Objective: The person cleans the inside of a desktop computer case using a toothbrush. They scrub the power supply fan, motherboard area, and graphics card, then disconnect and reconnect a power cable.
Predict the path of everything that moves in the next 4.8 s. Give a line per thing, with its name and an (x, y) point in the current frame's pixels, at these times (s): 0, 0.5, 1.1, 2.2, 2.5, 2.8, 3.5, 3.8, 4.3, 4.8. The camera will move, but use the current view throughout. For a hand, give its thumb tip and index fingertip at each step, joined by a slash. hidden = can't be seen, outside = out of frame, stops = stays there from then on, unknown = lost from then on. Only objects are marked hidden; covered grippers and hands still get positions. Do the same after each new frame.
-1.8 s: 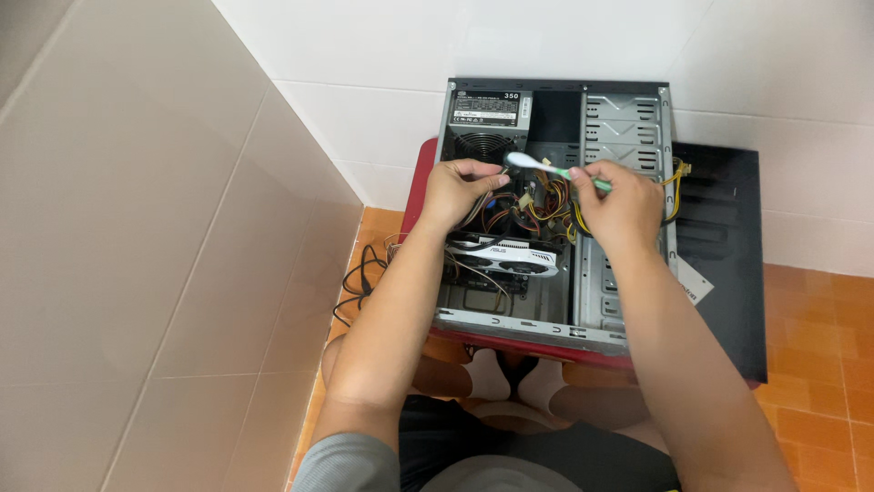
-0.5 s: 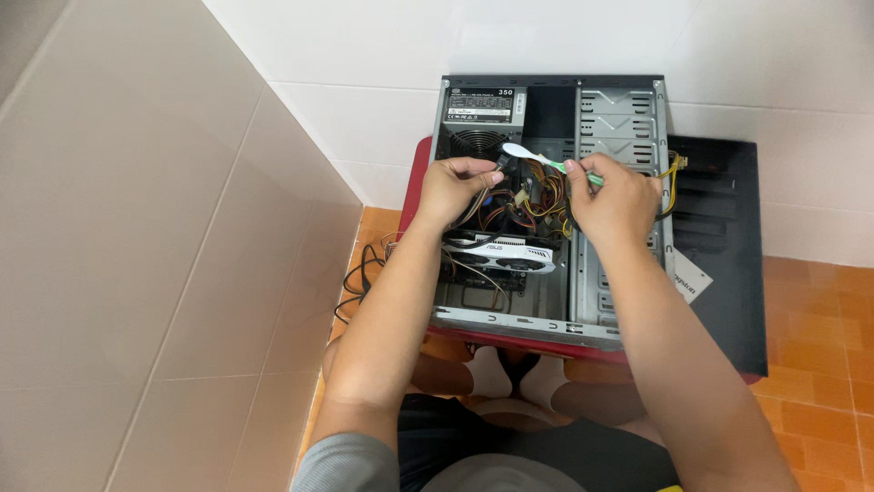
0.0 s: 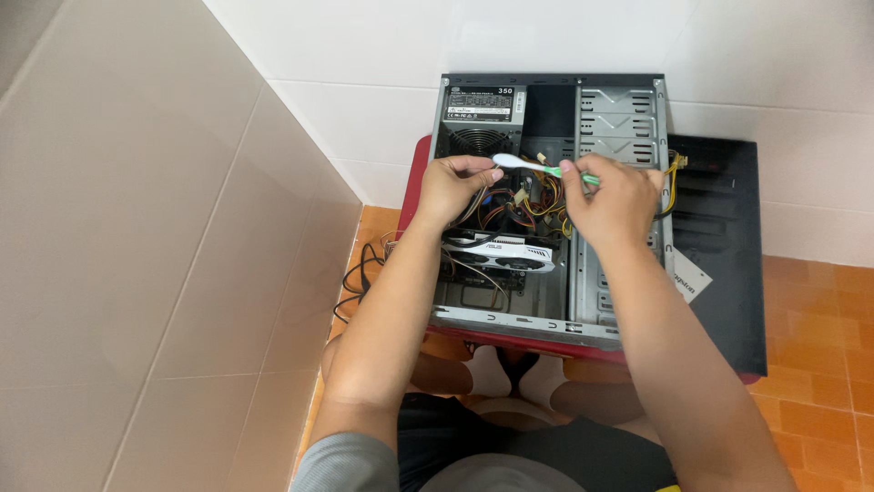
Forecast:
green and white toothbrush: (548, 169) (549, 167) (557, 166) (539, 180) (534, 193) (530, 202) (532, 184) (526, 194) (519, 210) (541, 186)
left hand: (499, 176)/(490, 162) (502, 175)/(493, 162) (494, 158)/(498, 154) (495, 144)/(502, 171) (489, 144)/(502, 161) (489, 141)/(499, 167) (485, 140)/(498, 159) (485, 137)/(504, 145) (483, 135)/(502, 140) (483, 157)/(489, 155)
right hand: (567, 167)/(574, 176) (571, 164)/(578, 177) (574, 162)/(582, 181) (556, 172)/(563, 188) (548, 179)/(557, 194) (540, 188)/(554, 198) (547, 176)/(556, 186) (539, 185)/(551, 193) (525, 193)/(538, 206) (548, 179)/(560, 192)

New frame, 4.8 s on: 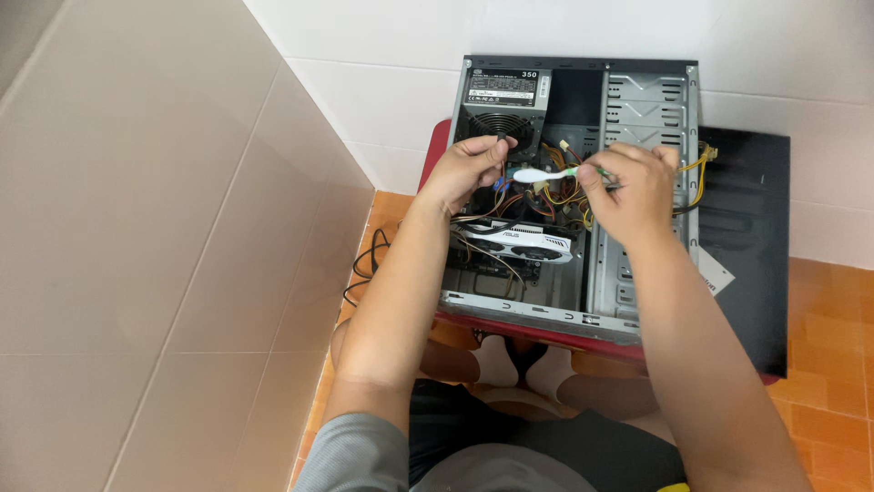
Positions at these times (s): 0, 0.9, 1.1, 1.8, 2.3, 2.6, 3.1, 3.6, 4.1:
green and white toothbrush: (565, 172) (549, 163) (551, 160) (549, 167) (554, 161) (549, 171) (538, 180) (517, 201) (506, 207)
multicolored wire bundle with connector: (490, 209) (482, 199) (480, 197) (485, 200) (493, 208) (486, 201) (475, 189) (489, 187) (486, 191)
left hand: (505, 140)/(511, 139) (529, 141)/(510, 143) (530, 130)/(518, 141) (523, 141)/(522, 137) (520, 143)/(518, 137) (510, 128)/(510, 122) (513, 117)/(513, 105) (513, 99)/(515, 102) (512, 109)/(511, 99)
right hand: (573, 164)/(585, 179) (565, 162)/(579, 167) (567, 158)/(581, 162) (564, 165)/(577, 170) (572, 161)/(584, 164) (568, 168)/(577, 173) (552, 182)/(559, 186) (525, 205)/(533, 199) (520, 206)/(527, 204)

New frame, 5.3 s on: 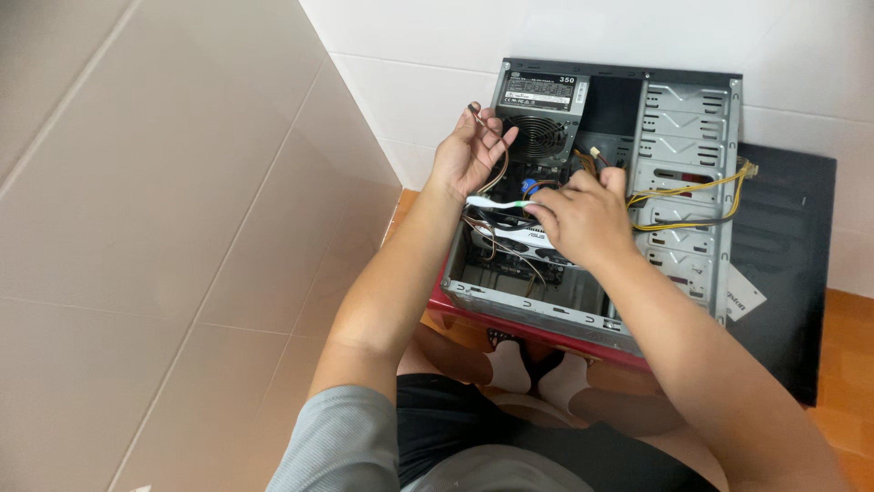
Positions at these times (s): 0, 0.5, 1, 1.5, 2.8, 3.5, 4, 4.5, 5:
green and white toothbrush: (519, 204) (544, 185) (564, 176) (566, 171) (574, 172) (632, 130) (615, 132) (606, 134) (600, 137)
multicolored wire bundle with connector: (486, 187) (478, 195) (485, 195) (490, 197) (497, 204) (501, 222) (453, 205) (450, 207) (448, 212)
left hand: (469, 111)/(478, 105) (471, 111)/(480, 106) (480, 110)/(494, 105) (504, 109)/(520, 101) (519, 120)/(544, 117) (560, 167)/(573, 170) (543, 238)/(550, 242) (516, 249)/(519, 253) (512, 260)/(508, 268)
right hand: (531, 208)/(537, 206) (566, 190)/(569, 191) (583, 174)/(583, 183) (584, 174)/(588, 176) (592, 174)/(595, 180) (646, 137)/(643, 149) (632, 138)/(630, 150) (622, 140)/(621, 152) (616, 140)/(616, 153)

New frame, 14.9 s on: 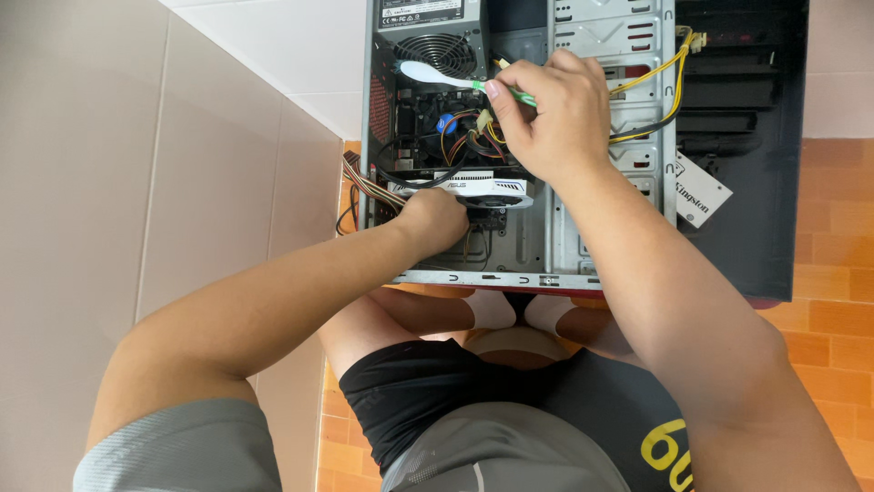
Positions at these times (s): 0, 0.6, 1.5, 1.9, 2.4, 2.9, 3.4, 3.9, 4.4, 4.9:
multicolored wire bundle with connector: (373, 189) (372, 189) (372, 189) (371, 189) (376, 191) (377, 191) (391, 188) stops
thin beige wire: hidden hidden hidden hidden hidden hidden hidden (424, 258) (424, 258) (391, 258)
left hand: (448, 220)/(448, 231) (447, 221)/(447, 232) (446, 222)/(447, 233) (445, 222)/(446, 234) (452, 228)/(449, 238) (458, 230)/(451, 237) (426, 218)/(419, 225) (399, 208)/(403, 193) (375, 196)/(364, 163) (346, 214)/(348, 219)

